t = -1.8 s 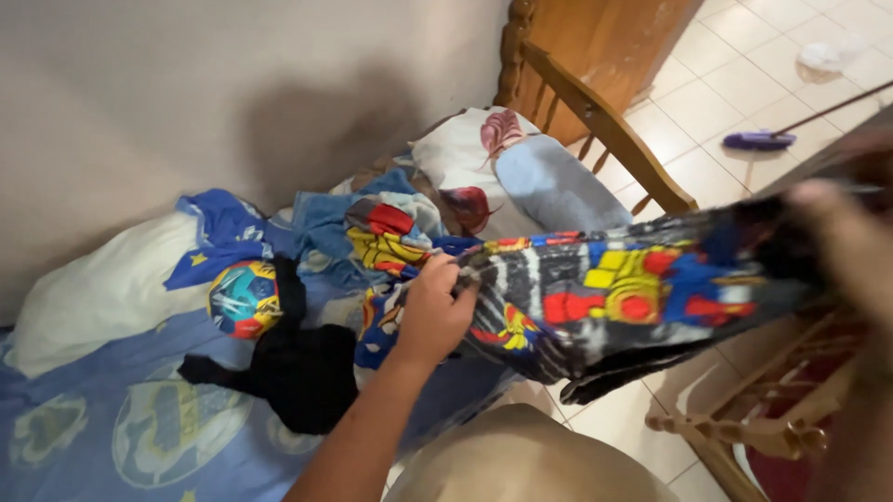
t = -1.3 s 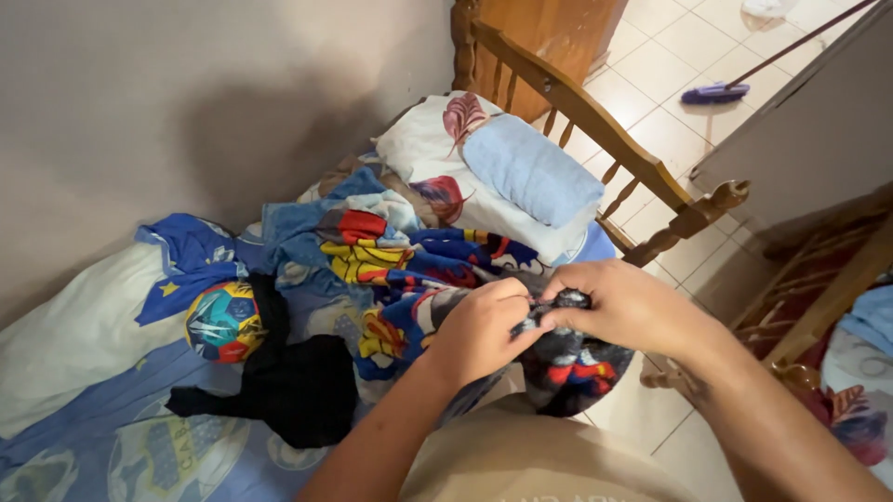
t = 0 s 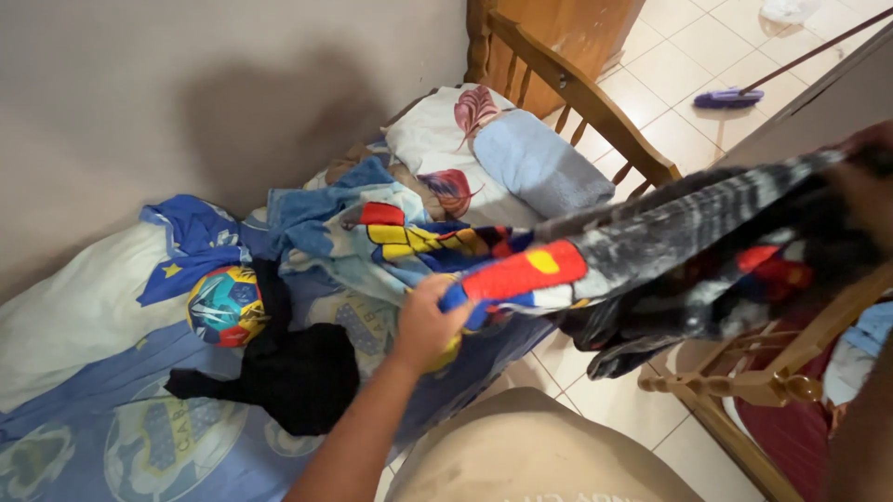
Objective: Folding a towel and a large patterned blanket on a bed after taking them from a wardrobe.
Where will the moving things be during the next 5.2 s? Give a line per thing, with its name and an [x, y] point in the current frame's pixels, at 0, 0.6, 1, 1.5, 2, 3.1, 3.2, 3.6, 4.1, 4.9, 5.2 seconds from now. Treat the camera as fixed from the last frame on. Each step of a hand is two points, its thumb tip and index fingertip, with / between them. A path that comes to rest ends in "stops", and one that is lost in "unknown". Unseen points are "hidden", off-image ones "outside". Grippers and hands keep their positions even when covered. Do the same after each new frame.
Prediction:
colorful cartoon-patterned fleece blanket: [537, 265] [438, 262] [433, 256] [474, 263] [502, 289] [507, 257] [516, 264] [507, 262] [542, 272] [549, 257] [466, 245]
left hand: [475, 301]/[460, 296] [520, 338]/[508, 316] [487, 301]/[504, 276] [487, 290]/[494, 276] [503, 278]/[497, 271] [534, 319]/[515, 319] [535, 294]/[538, 292] [592, 297]/[588, 273] [527, 324]/[490, 323] [505, 250]/[535, 205] [526, 277]/[537, 246]
right hand: [808, 172]/[833, 158] [524, 321]/[518, 298] [535, 305]/[541, 296] [572, 282]/[575, 273] [581, 292]/[582, 282] [623, 248]/[627, 242] [636, 247]/[639, 243] [640, 257]/[633, 251] [703, 228]/[710, 222] [651, 209]/[674, 158] [529, 320]/[543, 225]

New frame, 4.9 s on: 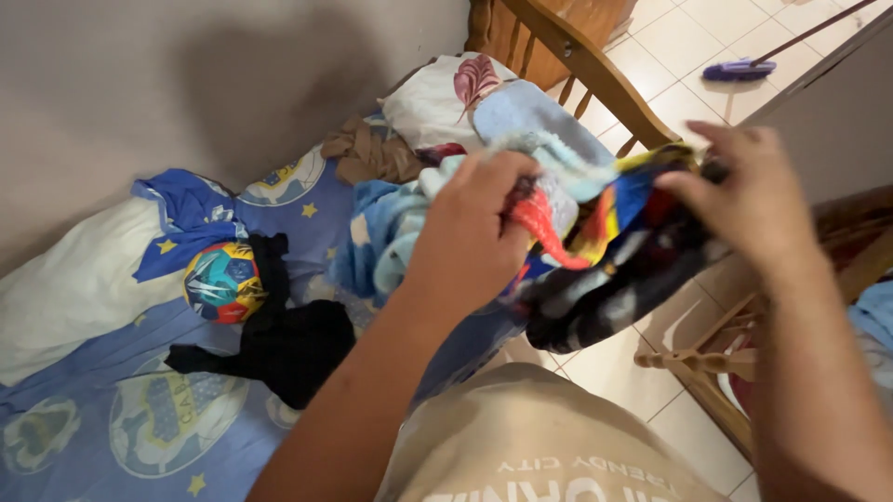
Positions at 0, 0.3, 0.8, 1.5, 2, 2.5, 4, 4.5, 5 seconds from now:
colorful cartoon-patterned fleece blanket: [551, 230] [464, 217] [460, 216] [471, 221] [489, 258] [504, 251] [495, 259] stops
left hand: [505, 222]/[537, 174] [526, 250]/[539, 219] [518, 271]/[509, 236] [499, 272]/[501, 253] [387, 257]/[381, 245] [398, 285]/[380, 267] [362, 252]/[367, 236] [348, 267]/[348, 266] [294, 271]/[300, 264]
right hand: [659, 180]/[687, 125] [528, 295]/[545, 196] [515, 273]/[517, 250] [527, 270]/[531, 260] [577, 234]/[561, 230] [655, 192]/[634, 183] [628, 206]/[605, 198] [628, 205]/[609, 196] [665, 188]/[651, 182]

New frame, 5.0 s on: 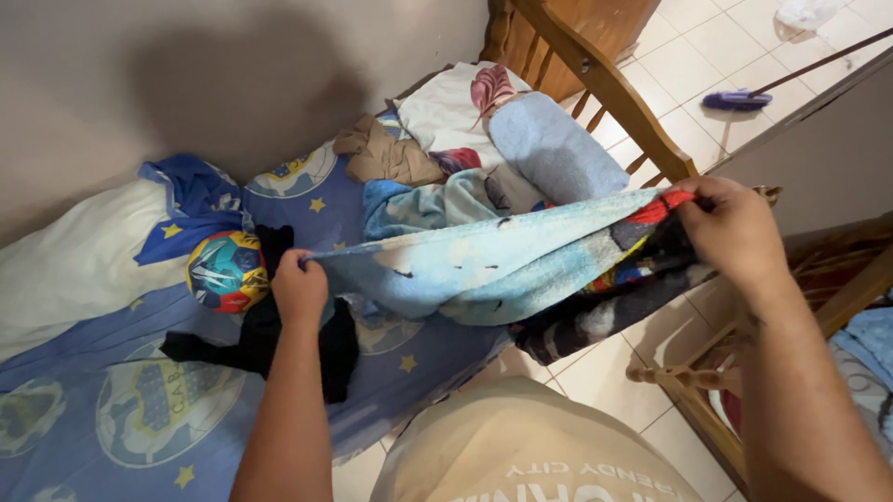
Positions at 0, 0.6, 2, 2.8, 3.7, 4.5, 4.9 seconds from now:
colorful cartoon-patterned fleece blanket: [509, 265] [483, 236] [532, 263] [482, 249] [540, 257] [492, 269] [485, 281]
left hand: [308, 264]/[314, 257] [531, 284]/[537, 256] [425, 308]/[407, 316] [482, 309]/[473, 307] [422, 302]/[415, 292] [428, 328]/[419, 336] [368, 291]/[363, 285]
right hand: [686, 202]/[671, 196] [593, 250]/[570, 250] [733, 184]/[710, 173] [516, 294]/[512, 282] [714, 145]/[720, 141] [589, 226]/[577, 218] [575, 279]/[544, 265]

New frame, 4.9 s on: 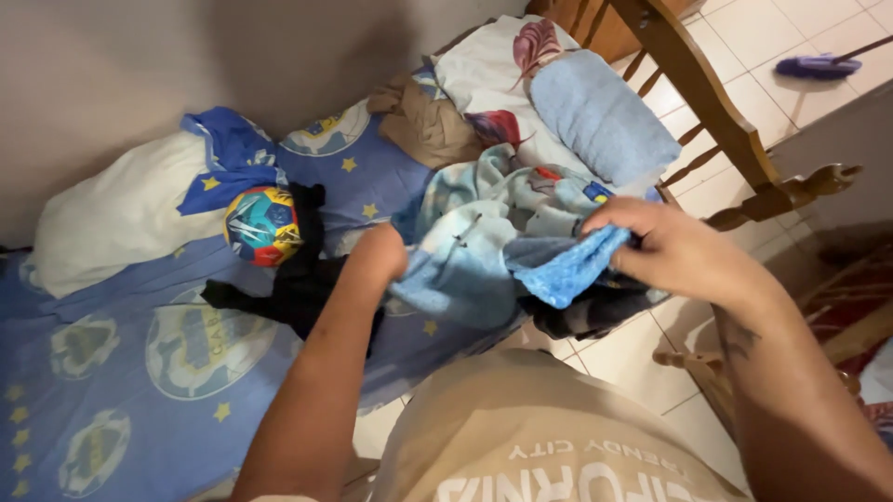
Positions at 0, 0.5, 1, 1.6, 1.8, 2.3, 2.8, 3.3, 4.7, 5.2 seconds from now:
colorful cartoon-patterned fleece blanket: [516, 251] [519, 260] [537, 247] [518, 238] [516, 240] [507, 244] [526, 233] [541, 216] [524, 218] [508, 254]
left hand: [396, 254]/[392, 247] [528, 238]/[547, 214] [498, 244]/[493, 231] [486, 212]/[476, 210] [494, 228]/[498, 229] [449, 222]/[432, 223] [493, 229]/[498, 237] [562, 255]/[551, 242] [521, 271]/[516, 246] [398, 324]/[391, 310]
right hand: [614, 256]/[582, 239] [541, 268]/[538, 201] [598, 217]/[597, 202] [538, 270]/[526, 259] [532, 232]/[533, 233] [549, 201]/[561, 181] [557, 239]/[569, 207] [568, 242]/[570, 225] [546, 249]/[534, 247] [591, 231]/[600, 237]

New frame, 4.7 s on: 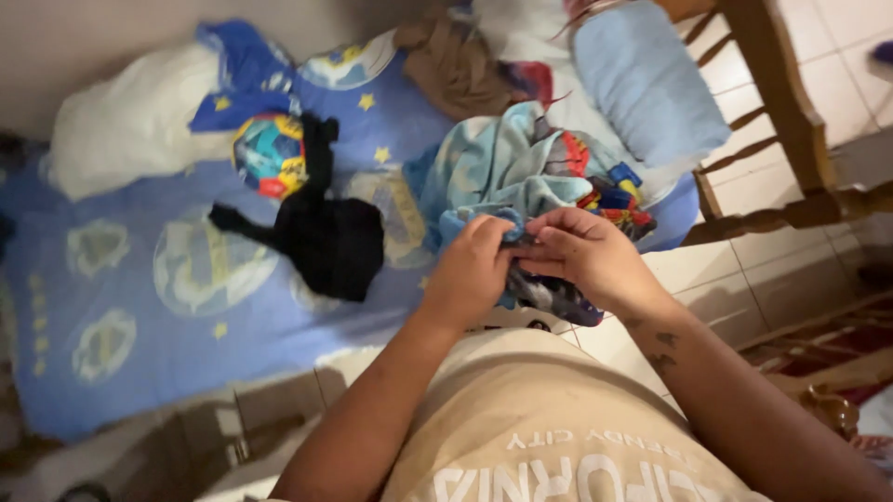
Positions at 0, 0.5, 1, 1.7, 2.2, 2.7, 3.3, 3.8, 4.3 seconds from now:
colorful cartoon-patterned fleece blanket: [523, 195] [509, 226] [490, 225] [545, 234] [550, 289] outside outside outside outside
left hand: [512, 251]/[511, 224] [380, 283]/[374, 267] [348, 287]/[348, 272] [239, 459]/[227, 458] [165, 492]/outside outside outside outside outside
right hand: [539, 234]/[527, 229] [606, 214]/[615, 223] [570, 222]/[584, 206] [822, 39]/[807, 42] unknown

